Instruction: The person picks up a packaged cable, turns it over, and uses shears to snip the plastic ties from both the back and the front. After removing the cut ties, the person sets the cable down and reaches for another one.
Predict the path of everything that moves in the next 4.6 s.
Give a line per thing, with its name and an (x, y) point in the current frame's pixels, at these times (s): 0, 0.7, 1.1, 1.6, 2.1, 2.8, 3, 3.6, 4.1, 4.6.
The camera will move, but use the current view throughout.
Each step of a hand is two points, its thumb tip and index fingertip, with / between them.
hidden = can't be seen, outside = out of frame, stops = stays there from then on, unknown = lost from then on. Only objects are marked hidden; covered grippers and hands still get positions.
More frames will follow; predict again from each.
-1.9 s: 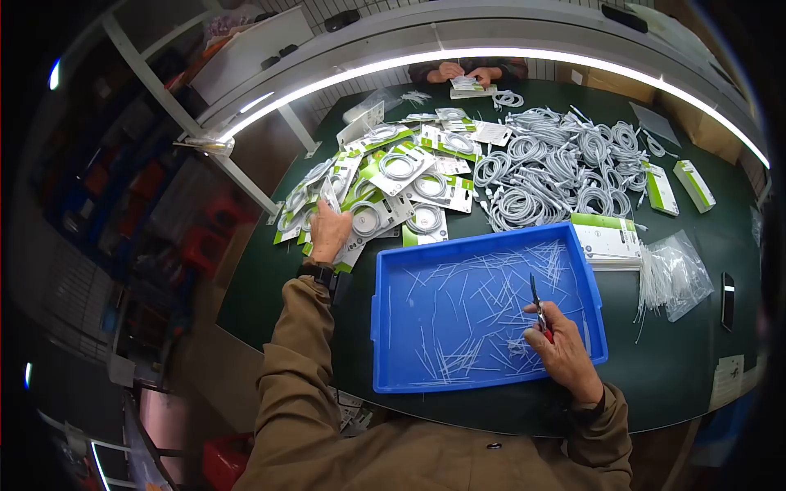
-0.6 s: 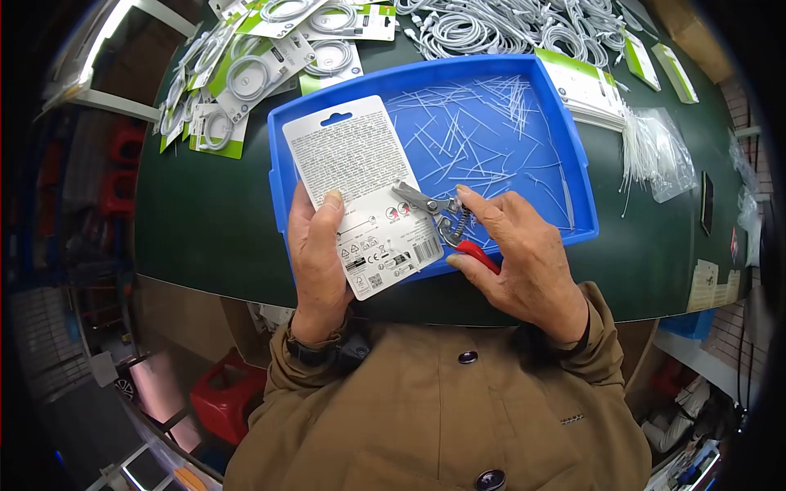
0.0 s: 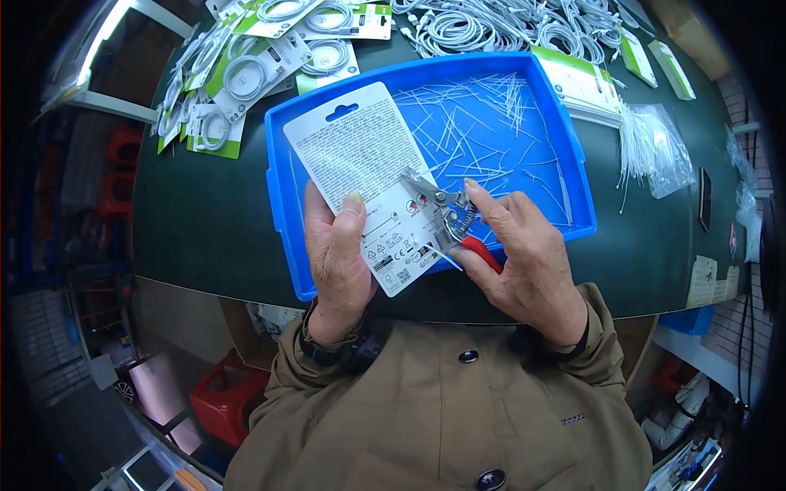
red-handled shears: (451, 215) (464, 241) (464, 240) (478, 260) (472, 257) (491, 262) (495, 248) (394, 291) (397, 272) (406, 268)
packaged USB cable on green-white card: (367, 188) (422, 194) (420, 194) (392, 185) (393, 186) (396, 166) (332, 178) (243, 254) (249, 254) (266, 247)
left hand: (351, 198)/(349, 157) (392, 182)/(410, 165) (393, 181)/(411, 163) (344, 173)/(377, 155) (355, 177)/(378, 156) (366, 187)/(367, 153) (276, 170)/(301, 152) (216, 217)/(283, 229) (262, 217)/(295, 238) (287, 214)/(311, 233)
right hand: (460, 252)/(470, 184) (473, 280)/(476, 214) (472, 276)/(473, 214) (489, 294)/(490, 230) (489, 294)/(483, 230) (495, 300)/(502, 234) (500, 289)/(508, 217) (430, 321)/(397, 260) (440, 303)/(401, 241) (450, 282)/(408, 241)

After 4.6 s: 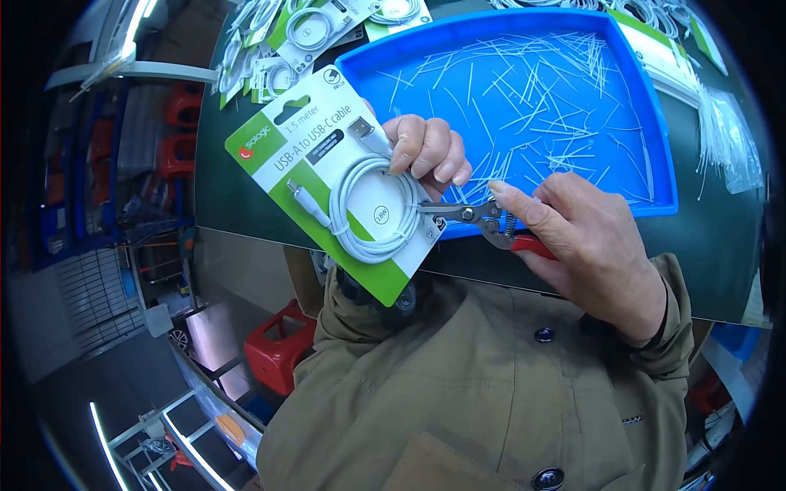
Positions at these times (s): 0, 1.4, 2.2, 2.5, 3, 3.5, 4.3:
red-handled shears: (489, 220) (576, 143) (588, 127) (589, 118) (589, 126) (528, 160) (524, 171)
packaged USB cable on green-white card: (336, 184) (248, 259) hidden hidden hidden hidden hidden
packaged USB cable on green-white card: (317, 28) (317, 28) (317, 28) (325, 20) (245, 24) (397, 127) (438, 137)
left hand: (362, 149)/(387, 173) (231, 229)/(258, 238) (303, 88)/(285, 56) (324, 52)/(318, 14) (247, 48)/(225, 30) (347, 134)/(365, 102) (419, 146)/(417, 104)
right hand: (533, 242)/(494, 189) (580, 174)/(580, 127) (567, 166)/(590, 88) (571, 161)/(590, 98) (579, 164)/(587, 93) (539, 218)/(546, 123) (538, 221)/(552, 140)

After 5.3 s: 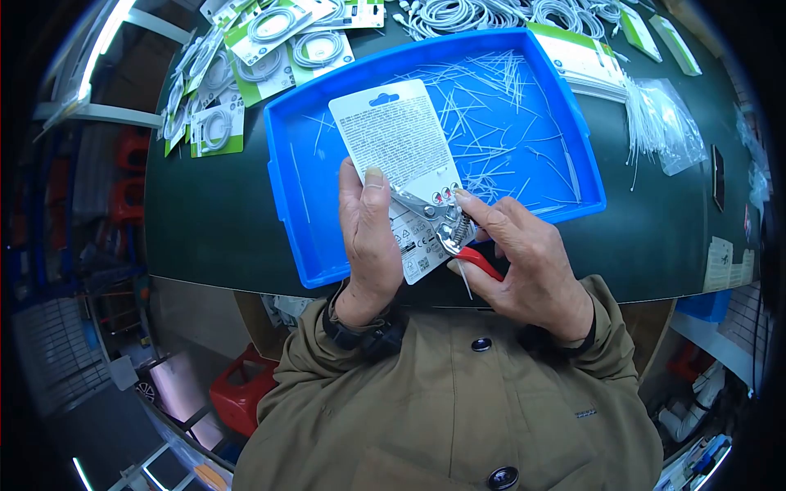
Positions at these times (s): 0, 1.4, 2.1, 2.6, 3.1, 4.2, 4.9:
red-handled shears: (446, 223) (467, 241) (486, 240) (488, 223) (424, 251) (379, 288) (408, 256)
packaged USB cable on green-white card: (398, 179) (379, 170) (388, 157) (306, 182) (245, 255) (229, 265) (263, 274)
left hand: (371, 167)/(388, 145) (333, 164)/(361, 140) (340, 160)/(357, 133) (280, 166)/(301, 168) (244, 188)/(280, 226) (219, 180)/(255, 236) (214, 203)/(273, 238)
right hand: (464, 265)/(460, 194) (490, 278)/(479, 209) (494, 282)/(495, 210) (495, 264)/(494, 185) (453, 287)/(423, 213) (420, 318)/(382, 258) (400, 296)/(395, 250)

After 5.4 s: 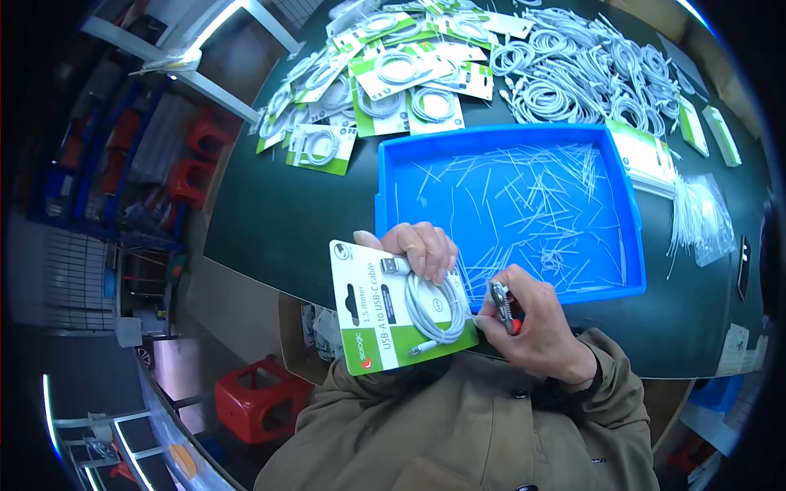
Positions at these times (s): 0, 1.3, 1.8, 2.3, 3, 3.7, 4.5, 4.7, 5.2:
red-handled shears: (505, 307) (557, 238) (551, 244) (559, 247) (538, 271) (552, 258) (566, 298) (563, 302) (560, 294)
packaged USB cable on green-white card: (321, 147) (323, 147) (320, 201) (311, 273) (378, 260) (511, 271) stops
left hand: (346, 229)/(413, 273) (340, 176)/(322, 131) (355, 213)/(321, 177) (317, 302)/(326, 264) (332, 239)/(352, 216) (492, 236)/(510, 219) (494, 230)/(508, 213) (489, 230)/(503, 211) (486, 237)/(495, 213)
right hand: (477, 319)/(491, 294) (538, 268)/(558, 208) (537, 274)/(553, 215) (531, 274)/(550, 219) (532, 299)/(534, 233) (553, 299)/(573, 237) (568, 331)/(584, 276) (568, 336)/(581, 279) (565, 325)/(578, 269)

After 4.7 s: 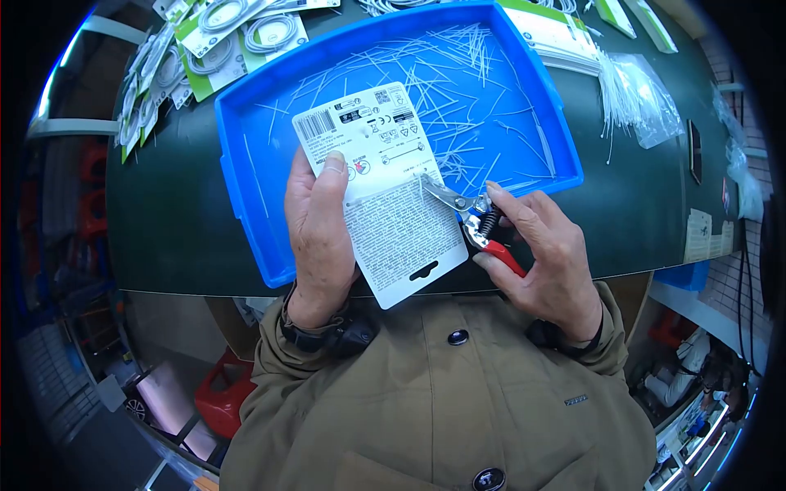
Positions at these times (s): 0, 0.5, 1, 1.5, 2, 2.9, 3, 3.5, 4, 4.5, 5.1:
red-handled shears: (473, 216) (465, 207) (431, 232) (424, 225) (460, 208) (327, 255) (326, 253) (344, 250) (361, 244) (401, 199) (400, 184)
packaged USB cable on green-white card: (381, 195) (377, 193) (377, 190) (371, 183) (357, 149) (246, 261) (248, 260) (256, 260) (280, 255) (332, 247) (374, 251)
left hand: (332, 155)/(353, 124) (327, 165)/(341, 129) (336, 159)/(352, 125) (331, 155)/(343, 118) (318, 162)/(314, 123) (224, 164)/(274, 216) (224, 167)/(276, 216) (219, 169)/(279, 209) (247, 168)/(303, 206) (357, 186)/(376, 185) (425, 201)/(413, 161)
right hand: (493, 256)/(490, 183) (484, 244)/(481, 171) (452, 273)/(443, 197) (443, 265)/(432, 195) (470, 254)/(478, 171) (399, 293)/(329, 213) (393, 294)/(328, 214) (404, 296)/(345, 218) (413, 277)/(380, 213) (386, 249)/(387, 176) (374, 217)/(391, 163)

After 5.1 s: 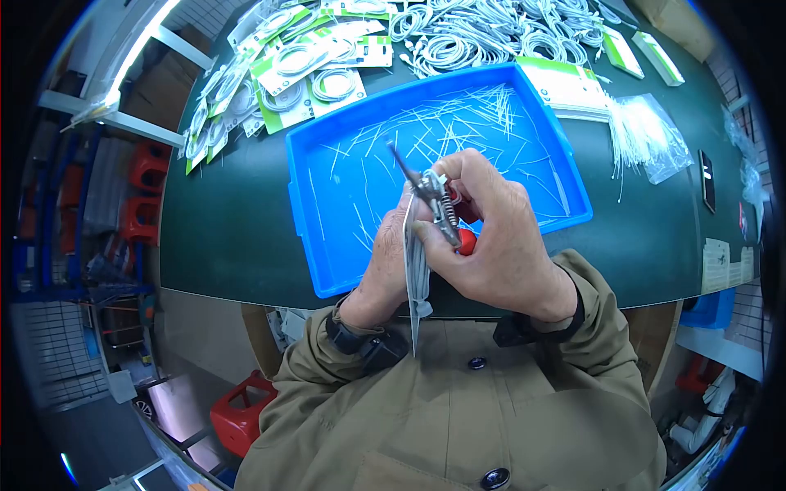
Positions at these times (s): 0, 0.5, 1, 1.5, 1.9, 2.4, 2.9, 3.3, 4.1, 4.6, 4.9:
red-handled shears: (436, 203) (535, 148) (509, 159) (490, 163) (487, 162) (465, 172) (421, 200) (422, 202) (448, 237) stops
packaged USB cable on green-white card: (414, 264) (391, 259) (235, 331) hidden hidden hidden hidden hidden hidden hidden hidden
packaged USB cable on green-white card: (295, 61) (295, 61) (295, 61) (295, 61) (305, 54) (226, 62) (320, 187) (344, 190) (395, 193) (399, 194) (401, 190)
left hand: (455, 225)/(448, 197) (407, 210)/(413, 230) (192, 307)/(217, 310) (209, 187)/(210, 186) (309, 80)/(306, 51) (239, 64)/(215, 48) (288, 183)/(304, 162) (318, 192)/(326, 164) (374, 189)/(385, 166) (376, 193)/(389, 169) (380, 187)/(393, 167)
right hand: (417, 225)/(431, 188) (478, 214)/(476, 191) (487, 175)/(487, 153) (468, 195)/(477, 144) (465, 193)/(480, 165) (456, 205)/(463, 142) (432, 243)/(429, 169) (435, 244)/(436, 171) (458, 278)/(459, 208) (461, 281)/(458, 210) (461, 274)/(458, 206)

